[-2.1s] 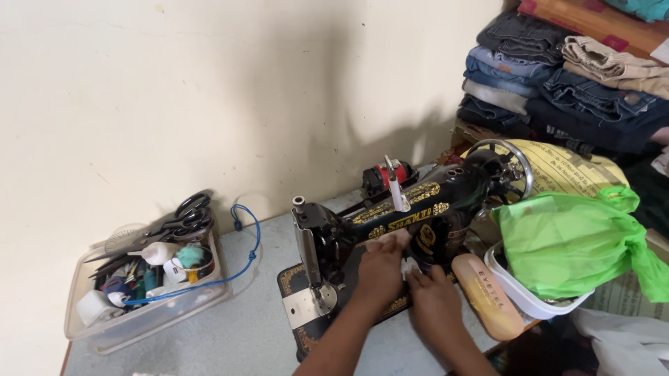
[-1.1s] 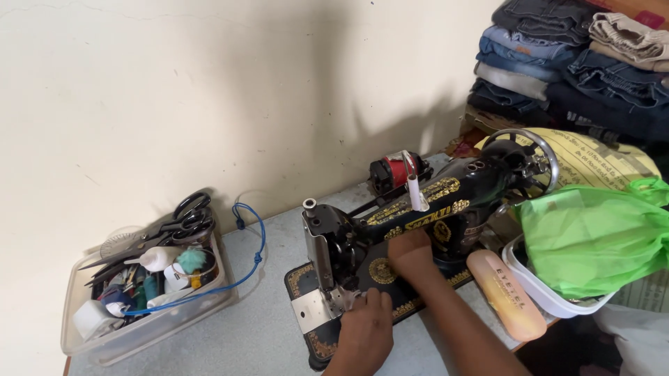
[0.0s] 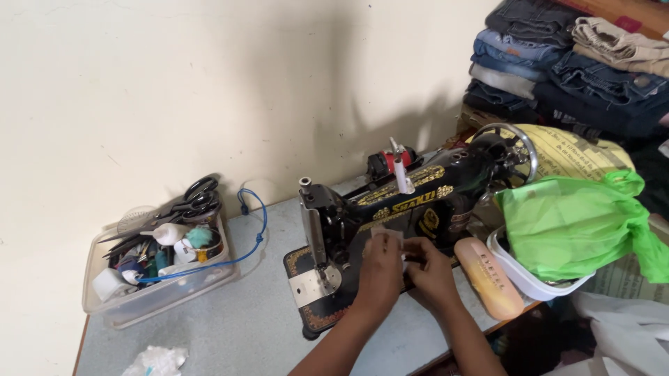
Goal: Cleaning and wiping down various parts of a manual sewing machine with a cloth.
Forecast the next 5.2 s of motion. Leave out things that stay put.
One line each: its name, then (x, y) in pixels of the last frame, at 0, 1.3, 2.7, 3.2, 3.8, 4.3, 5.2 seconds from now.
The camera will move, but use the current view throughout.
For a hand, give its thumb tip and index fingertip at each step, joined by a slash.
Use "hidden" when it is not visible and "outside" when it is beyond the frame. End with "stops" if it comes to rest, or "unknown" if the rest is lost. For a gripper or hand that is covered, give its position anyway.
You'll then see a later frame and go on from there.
small whitish wiping cloth: (388, 238) (420, 249) (324, 238) (314, 239) (306, 243) (311, 218) (316, 185)
left hand: (396, 256)/(398, 242) (420, 260)/(423, 253) (327, 255)/(323, 237) (309, 254)/(312, 239) (303, 244)/(315, 232) (311, 220)/(307, 210) (309, 190)/(318, 175)
right hand: (405, 267)/(400, 248) (451, 247)/(451, 233) (350, 169)/(331, 185) (352, 168)/(334, 185) (349, 170)/(334, 185) (349, 166)/(333, 181) (361, 168)/(337, 172)

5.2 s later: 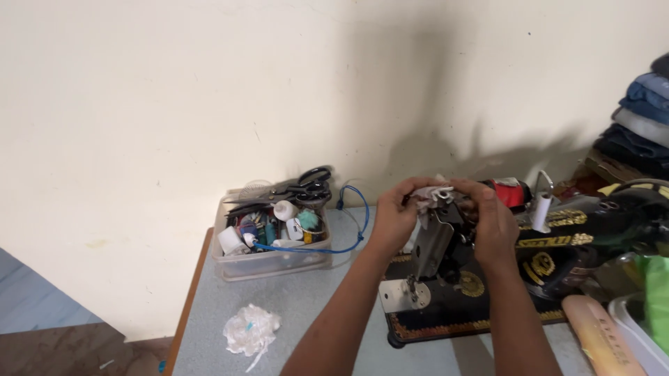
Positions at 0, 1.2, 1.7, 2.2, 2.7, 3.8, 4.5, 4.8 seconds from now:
small whitish wiping cloth: (432, 195) (402, 271) (410, 257) (431, 247) (420, 265) (468, 261) (471, 230) (471, 219)
left hand: (422, 198)/(436, 186) (398, 270)/(400, 269) (410, 265)/(406, 255) (416, 259)/(422, 249) (409, 272)/(416, 259) (450, 265)/(459, 253) (486, 284)/(494, 264) (449, 213)/(456, 195)
right hand: (493, 190)/(455, 187) (486, 190)/(451, 186) (489, 200)/(456, 197) (477, 210)/(452, 197) (478, 212)/(453, 199) (490, 258)/(473, 247) (459, 270)/(481, 240) (457, 250)/(467, 221)

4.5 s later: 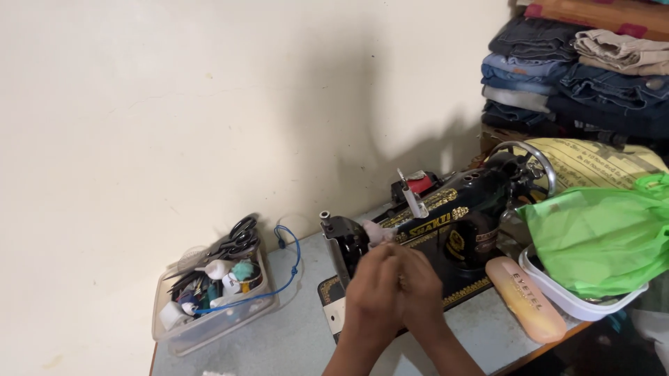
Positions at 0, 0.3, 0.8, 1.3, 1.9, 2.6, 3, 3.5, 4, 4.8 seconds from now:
small whitish wiping cloth: (378, 232) (381, 221) (384, 216) (407, 203) (391, 204) (331, 209) (371, 220) (400, 290) hidden hidden
left hand: (398, 277)/(397, 257) (352, 223)/(354, 206) (350, 222)/(347, 200) (348, 224)/(350, 208) (350, 228)/(352, 213) (318, 221)/(312, 200) (316, 222)/(319, 201) (304, 243)/(306, 222) (428, 296)/(433, 279) (392, 292)/(383, 265)
right hand: (384, 270)/(394, 237) (379, 253)/(377, 224) (394, 246)/(382, 220) (419, 228)/(411, 203) (394, 219)/(391, 213) (342, 210)/(331, 201) (394, 242)/(375, 222) (408, 323)/(393, 295) (400, 248)/(403, 243) (383, 256)/(385, 244)

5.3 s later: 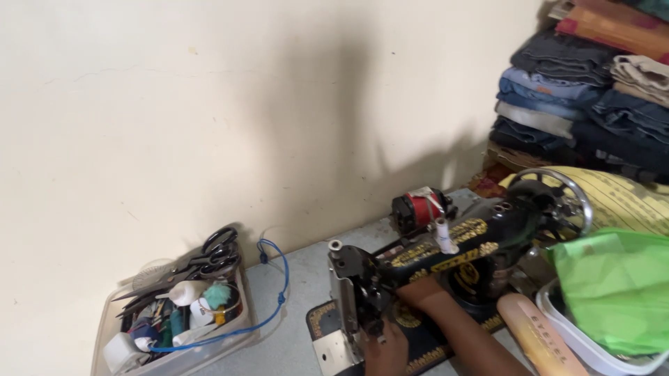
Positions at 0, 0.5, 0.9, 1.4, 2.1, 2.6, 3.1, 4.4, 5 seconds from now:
small whitish wiping cloth: hidden (371, 225) hidden hidden (319, 243) (362, 214) (291, 248) (310, 257) (316, 272)
left hand: (390, 332)/(385, 321) (418, 364)/(417, 352) (413, 327)/(423, 314) (305, 350)/(305, 346) (308, 268)/(306, 249) (301, 265)/(299, 251) (300, 261)/(297, 252) (276, 254)/(278, 249) (275, 254)/(279, 249)
right hand: (395, 272)/(393, 268) (373, 229)/(372, 220) (398, 284)/(397, 278) (408, 301)/(403, 293) (339, 260)/(321, 247) (360, 228)/(361, 219) (309, 280)/(300, 270) (325, 269)/(308, 263) (325, 273)/(312, 263)

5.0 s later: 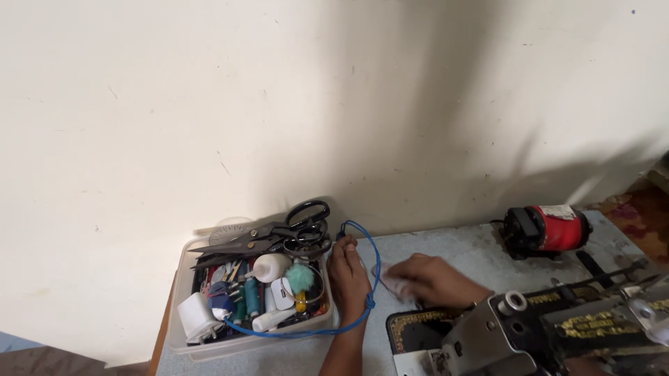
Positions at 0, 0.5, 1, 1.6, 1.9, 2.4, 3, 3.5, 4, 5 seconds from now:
small whitish wiping cloth: (393, 280) hidden hidden (435, 231) hidden hidden hidden hidden (495, 353) hidden
left hand: (350, 246)/(353, 238) (353, 248)/(352, 240) (357, 248)/(354, 241) (358, 249)/(353, 242) (355, 250)/(352, 243) (357, 249)/(354, 242) (360, 246)/(355, 242) (367, 248)/(359, 242) (358, 317)/(360, 291) (519, 304)/(520, 292)
right hand: (404, 285)/(390, 266) (390, 261)/(384, 258) (386, 257)/(377, 244) (425, 248)/(425, 236) (465, 231)/(467, 232) (468, 233)/(471, 235) (486, 272)/(491, 275) (473, 283)/(477, 275) outside/(489, 354) outside

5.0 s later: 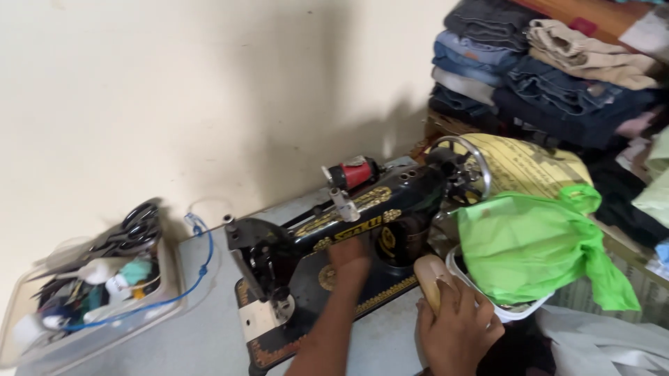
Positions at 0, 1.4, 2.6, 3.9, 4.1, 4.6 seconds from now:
small whitish wiping cloth: hidden (357, 283) (387, 285) (372, 317) (364, 317) hidden
peach spectacle case: (437, 284) (415, 286) (426, 289) hidden hidden hidden
left hand: (357, 239)/(357, 230) (343, 284)/(347, 283) (386, 300)/(390, 287) (362, 328)/(373, 314) (365, 329)/(374, 315) (359, 273)/(354, 270)
right hand: (427, 304)/(440, 284) (422, 316)/(423, 281) (422, 314)/(433, 288) (338, 231)/(333, 213) (313, 221)/(317, 206) (346, 236)/(348, 230)

